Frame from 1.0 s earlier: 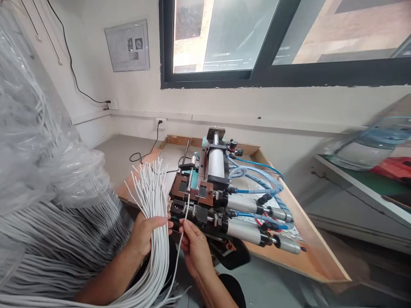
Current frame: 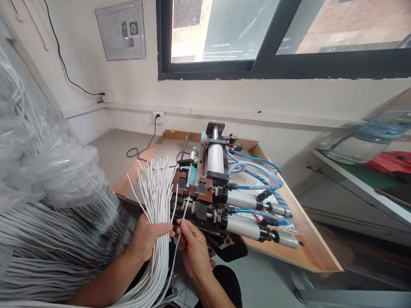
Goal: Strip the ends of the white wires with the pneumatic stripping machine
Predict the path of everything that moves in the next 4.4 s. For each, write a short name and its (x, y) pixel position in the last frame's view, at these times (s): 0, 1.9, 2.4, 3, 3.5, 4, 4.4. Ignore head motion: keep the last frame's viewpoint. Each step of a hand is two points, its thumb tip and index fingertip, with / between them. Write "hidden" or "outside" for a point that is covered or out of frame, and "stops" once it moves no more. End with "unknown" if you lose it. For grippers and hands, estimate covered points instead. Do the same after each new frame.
single white wire: (176, 201) hidden hidden (183, 229) (184, 221) (183, 224) (199, 236)
single white wire: hidden hidden hidden hidden hidden (173, 197) (184, 226)

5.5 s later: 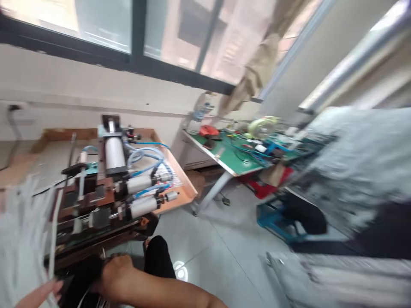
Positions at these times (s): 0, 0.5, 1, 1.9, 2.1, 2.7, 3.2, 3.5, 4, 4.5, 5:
bundle of white wires: hidden hidden hidden outside outside outside outside outside outside outside (27, 293)
single white wire: (74, 244) (83, 246) (89, 263) (80, 263) (82, 301) hidden hidden hidden hidden hidden hidden
single white wire: hidden hidden hidden (46, 251) (51, 254) (80, 256) (82, 252) (89, 257) (100, 266) hidden hidden
single white wire: hidden hidden hidden hidden hidden hidden (52, 252) (70, 254) (83, 266) hidden hidden
single white wire: hidden hidden hidden hidden hidden hidden hidden hidden hidden (48, 268) (82, 249)
right hand: (85, 291)/(96, 284) (70, 264)/(69, 267) (76, 272)/(83, 283) (70, 270)/(84, 280) (79, 298)/(88, 303) (72, 259)/(70, 266) (70, 256)/(65, 264) (65, 262)/(65, 267) (78, 273)/(76, 277) (86, 300)/(86, 296) (79, 250)/(74, 255)

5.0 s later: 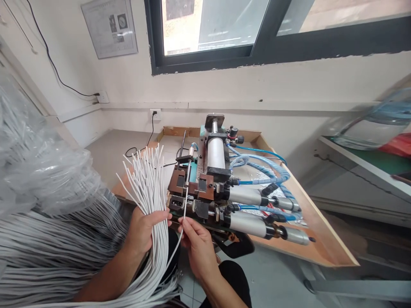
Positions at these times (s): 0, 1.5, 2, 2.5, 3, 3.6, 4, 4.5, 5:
bundle of white wires: (159, 227) (161, 243) (159, 237) (161, 236) (160, 239) (160, 244) (157, 238) (157, 232) (162, 238)
bunch of stripped white wires: hidden (190, 235) (198, 229) (195, 224) (198, 229) (197, 231) (200, 230) (201, 226) (197, 230)
left hand: (169, 213)/(167, 209) (172, 231)/(171, 224) (170, 224)/(167, 217) (174, 224)/(170, 215) (171, 226)/(168, 222) (174, 233)/(171, 228) (168, 225)/(165, 219) (167, 217)/(164, 211) (175, 226)/(172, 221)
right hand: (183, 220)/(178, 222) (177, 222)/(172, 226) (186, 214)/(182, 217) (182, 211)/(177, 214) (184, 219)/(176, 224) (180, 221)/(177, 229) (186, 216)/(184, 220) (183, 212)/(183, 215) (177, 224)/(175, 222)

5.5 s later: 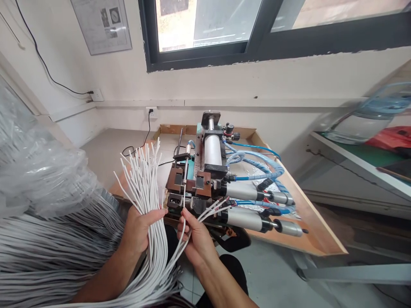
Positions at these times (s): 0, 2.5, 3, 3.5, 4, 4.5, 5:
bundle of white wires: (156, 226) (162, 244) (155, 230) (161, 228) (159, 210) (161, 215) (161, 233)
bunch of stripped white wires: (199, 220) (204, 250) (187, 243) (190, 240) (201, 221) (197, 219) (196, 226)
left hand: (166, 210)/(163, 203) (175, 232)/(170, 226) (163, 216)/(161, 212) (171, 215)/(166, 209) (167, 193)/(162, 188) (170, 198)/(165, 194) (171, 219)/(170, 216)
right hand: (183, 208)/(184, 216) (178, 241)/(176, 244) (168, 241)/(166, 240) (172, 234)/(170, 245) (185, 210)/(183, 213) (182, 209)/(179, 211) (180, 216)/(179, 218)

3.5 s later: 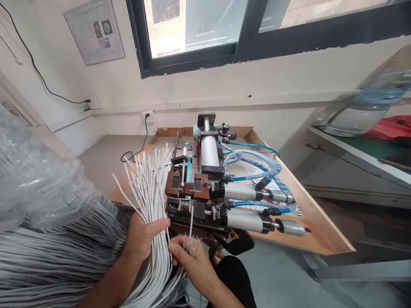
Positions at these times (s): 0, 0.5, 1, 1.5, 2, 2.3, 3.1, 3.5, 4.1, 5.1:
bundle of white wires: (159, 234) (156, 216) (158, 222) (159, 240) (157, 235) (158, 237) (160, 235) (161, 237) (159, 242) (161, 254)
bunch of stripped white wires: (189, 246) (200, 225) (195, 223) (194, 231) (195, 224) (194, 223) (201, 223) (197, 221) (198, 234) (191, 235)
left hand: (169, 220)/(163, 215) (163, 198)/(159, 193) (167, 203)/(162, 199) (169, 225)/(168, 221) (165, 221)/(163, 216) (166, 222)/(164, 214) (168, 222)/(164, 218) (171, 224)/(166, 218) (167, 229)/(165, 225) (173, 242)/(173, 233)
right hand: (170, 241)/(170, 251) (183, 214)/(182, 218) (180, 213)/(177, 216) (178, 221)/(178, 223) (180, 215)/(183, 220) (178, 213)/(176, 218) (186, 213)/(182, 221) (182, 212)/(176, 217) (181, 226)/(179, 231) (174, 231)/(173, 231)

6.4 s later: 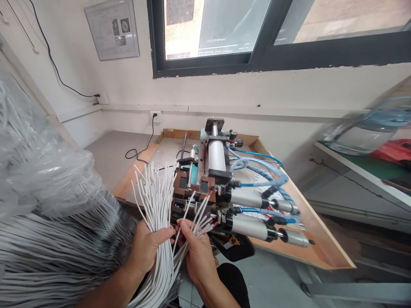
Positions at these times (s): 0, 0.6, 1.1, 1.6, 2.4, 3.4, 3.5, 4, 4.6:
bundle of white wires: (162, 240) (162, 238) (162, 238) (161, 241) (160, 252) (159, 242) (161, 241) (164, 255) (158, 252)
bunch of stripped white wires: (197, 231) (200, 223) (200, 229) (200, 225) (198, 236) (202, 232) (203, 230) (201, 233) (200, 241)
left hand: (174, 229)/(172, 224) (171, 224)/(168, 221) (170, 223)/(168, 219) (171, 228)/(168, 220) (170, 240)/(168, 235) (169, 228)/(167, 224) (170, 229)/(167, 224) (175, 244)/(174, 233) (171, 240)/(166, 230)
right hand: (183, 221)/(179, 221) (184, 214)/(179, 217) (187, 218)/(183, 220) (185, 215)/(181, 218) (184, 227)/(180, 236) (187, 222)/(183, 225) (187, 221)/(183, 225) (184, 225)/(181, 232) (184, 232)/(183, 245)

